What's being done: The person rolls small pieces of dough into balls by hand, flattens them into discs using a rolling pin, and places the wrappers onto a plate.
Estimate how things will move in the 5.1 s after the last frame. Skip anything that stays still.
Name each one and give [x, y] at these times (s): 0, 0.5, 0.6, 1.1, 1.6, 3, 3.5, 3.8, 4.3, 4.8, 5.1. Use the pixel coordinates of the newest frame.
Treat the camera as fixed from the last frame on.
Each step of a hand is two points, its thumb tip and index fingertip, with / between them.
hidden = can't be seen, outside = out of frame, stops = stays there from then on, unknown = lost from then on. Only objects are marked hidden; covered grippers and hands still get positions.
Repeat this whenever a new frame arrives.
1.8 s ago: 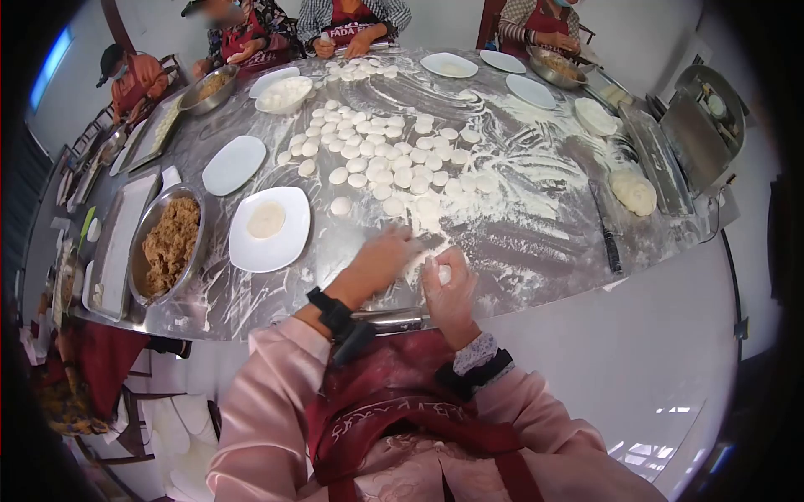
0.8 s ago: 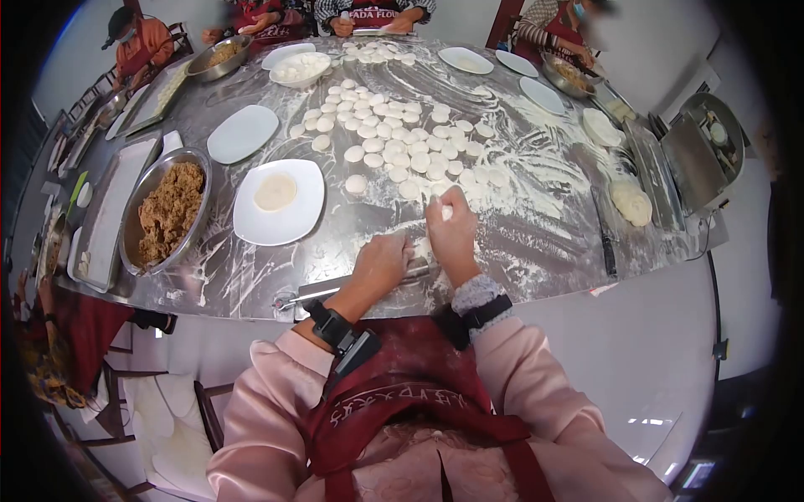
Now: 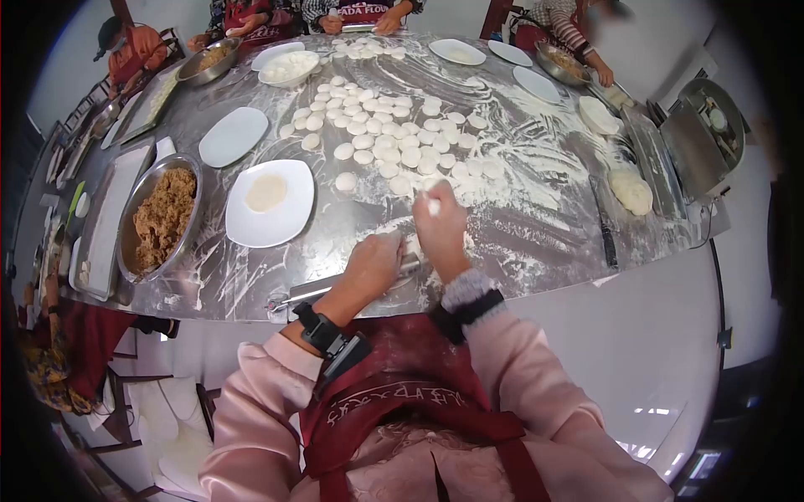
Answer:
metal rolling pin with white handle: [349, 280] [346, 281] [364, 294] [367, 306] [362, 299] [359, 290] [354, 284] [365, 302] [364, 301] [364, 301] [356, 286]
white dough piece: [403, 281] [399, 280] [402, 273] [396, 277] [403, 280] [404, 271] [401, 272] [390, 275] [390, 276] [395, 275] [399, 264]
left hand: [400, 250]/[397, 249] [401, 244]/[398, 241] [396, 256]/[395, 255] [390, 257]/[388, 254] [389, 265]/[391, 260] [393, 255]/[396, 250] [396, 253]/[399, 247] [385, 253]/[388, 250] [384, 254]/[389, 251] [386, 255]/[388, 252] [387, 248]/[393, 245]
right hand: [420, 198]/[429, 203] [420, 193]/[428, 195] [433, 220]/[440, 224] [442, 240]/[449, 244] [442, 238]/[450, 244] [431, 218]/[440, 224] [426, 205]/[435, 210] [443, 241]/[450, 244] [441, 237]/[449, 243] [440, 237]/[446, 242] [427, 209]/[437, 214]

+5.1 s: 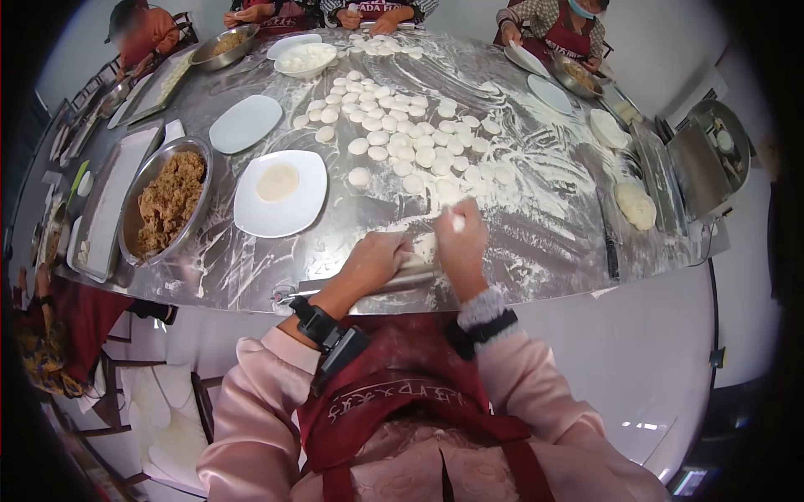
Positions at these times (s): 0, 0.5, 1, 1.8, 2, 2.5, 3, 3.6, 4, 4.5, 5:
metal rolling pin with white handle: [367, 282] [371, 292] [379, 300] [377, 300] [376, 299] [373, 296] [377, 296] [372, 303] [369, 290] [373, 297] [374, 299]
white dough piece: [408, 262] [409, 267] [406, 246] [436, 229] [435, 228] [375, 204] [275, 192] stops
white dough piece: [359, 177] [359, 177] [359, 177] [359, 177] [359, 177] hidden hidden [401, 263] [413, 269] [411, 274] [404, 273]
left hand: [398, 246]/[404, 244] [400, 257]/[399, 248] [397, 226]/[404, 228] [421, 205]/[419, 204] [424, 203]/[422, 202] [357, 172]/[360, 172] [364, 198]/[370, 171] [404, 268]/[396, 262] [415, 260]/[409, 256] [407, 257]/[403, 254] [397, 262]/[394, 256]
right hand: [442, 210]/[451, 216] [450, 224]/[457, 230] [454, 239]/[462, 242] [445, 239]/[449, 241] [441, 240]/[445, 238] [438, 244]/[447, 241] [439, 245]/[447, 246] [458, 250]/[452, 247] [455, 223]/[449, 219] [454, 225]/[450, 223] [460, 239]/[458, 239]

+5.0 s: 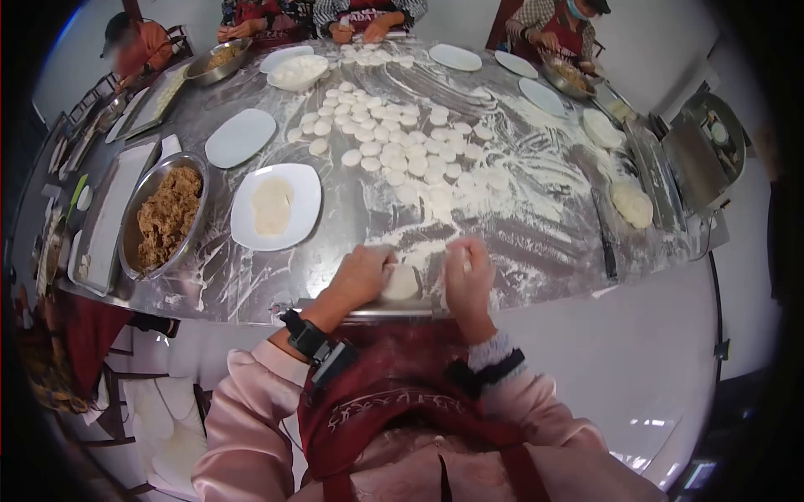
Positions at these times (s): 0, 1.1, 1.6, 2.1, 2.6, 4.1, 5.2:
metal rolling pin with white handle: [369, 309] [356, 284] [361, 291] [366, 299] [368, 307] [372, 305] [356, 285]
white dough piece: [400, 282] [405, 277] [410, 270] [406, 272] [396, 278] [271, 204] [271, 204]
white dough piece: [407, 195] [407, 195] [407, 195] [407, 195] [407, 195] [368, 244] [403, 264]
left hand: [392, 271]/[389, 266] [399, 250]/[404, 244] [401, 259]/[405, 255] [396, 260]/[399, 252] [391, 260]/[392, 253] [364, 251]/[363, 233] [401, 259]/[397, 255]
right hand: [452, 247]/[451, 247] [431, 192]/[428, 193] [439, 208]/[437, 207] [445, 222]/[444, 221] [453, 239]/[450, 239] [447, 242]/[442, 237] [436, 201]/[434, 201]

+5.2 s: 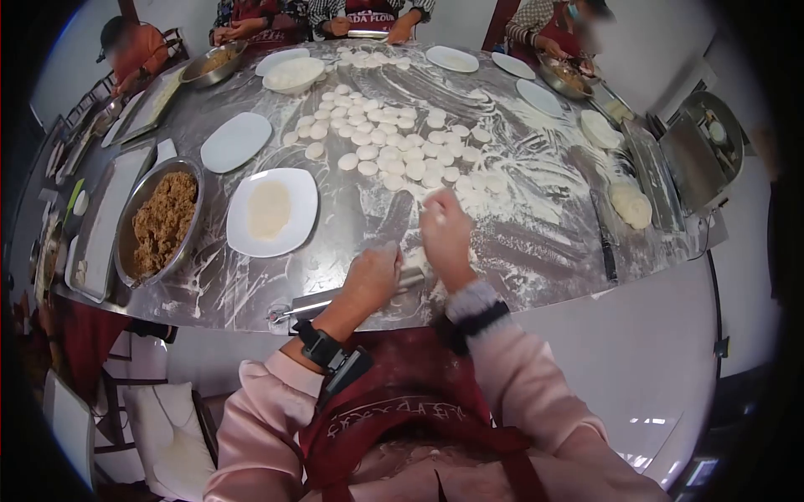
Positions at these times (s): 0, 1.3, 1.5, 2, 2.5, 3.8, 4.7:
metal rolling pin with white handle: [354, 292] [356, 295] [358, 296] [365, 313] [364, 314] [362, 315] [364, 308]
white dough piece: [402, 270] [406, 277] [404, 274] [400, 285] [398, 285] [397, 289] [275, 203]
left hand: [399, 265]/[395, 261] [395, 266]/[394, 262] [391, 258]/[389, 255] [394, 267]/[395, 260] [389, 267]/[393, 261] [393, 283]/[395, 270] [392, 290]/[387, 286]
right hand: [435, 206]/[433, 205] [433, 207]/[431, 208] [436, 213]/[434, 212] [449, 238]/[446, 239] [450, 241]/[446, 241] [452, 247]/[446, 246] [497, 188]/[498, 165]

